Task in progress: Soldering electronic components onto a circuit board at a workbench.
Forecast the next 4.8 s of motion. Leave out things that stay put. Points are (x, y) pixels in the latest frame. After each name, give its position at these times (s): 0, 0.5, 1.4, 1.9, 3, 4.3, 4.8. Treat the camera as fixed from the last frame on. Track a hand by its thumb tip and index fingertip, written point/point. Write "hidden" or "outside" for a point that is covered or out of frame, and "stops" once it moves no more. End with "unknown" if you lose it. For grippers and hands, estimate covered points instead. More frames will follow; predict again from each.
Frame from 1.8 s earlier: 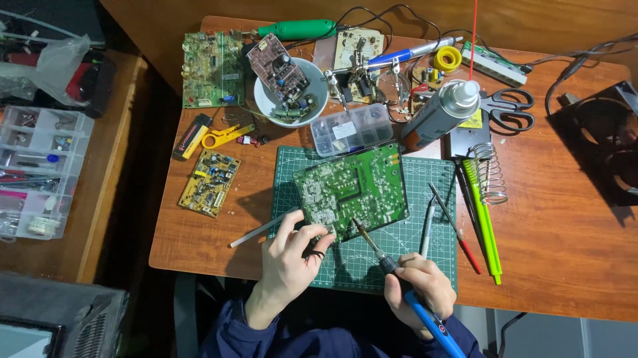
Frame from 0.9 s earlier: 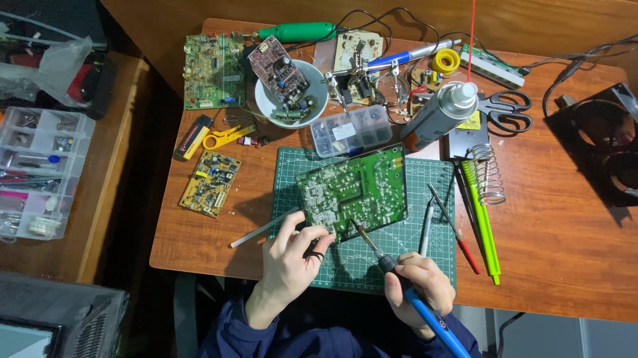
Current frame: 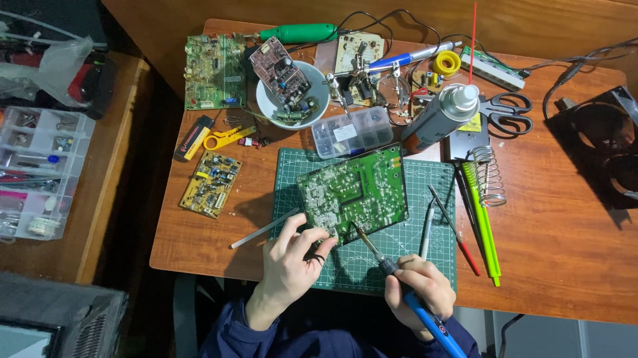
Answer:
blue-handled soldering iron: (410, 295) (410, 297) (412, 296) (416, 295) (417, 295) (419, 289) (424, 290)
right hand: (390, 277)/(396, 276) (391, 278)/(398, 277) (393, 274)/(401, 275) (396, 272)/(405, 272) (396, 273)/(406, 272) (401, 271)/(409, 268) (407, 270)/(414, 268)

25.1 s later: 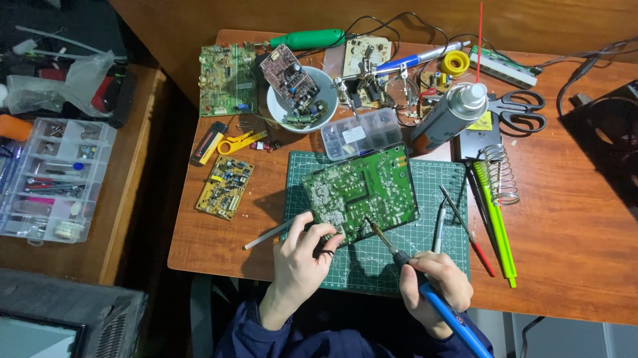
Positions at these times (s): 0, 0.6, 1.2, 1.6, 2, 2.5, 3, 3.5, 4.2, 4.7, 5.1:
right hand: (406, 263)/(413, 265) (406, 263)/(413, 264) (406, 264)/(414, 265) (406, 265)/(414, 264) (406, 265)/(413, 265) (410, 265)/(416, 266) (409, 266)/(415, 266) (407, 264)/(414, 265) (406, 265)/(413, 264) (409, 266)/(416, 265) (419, 269)/(425, 270)

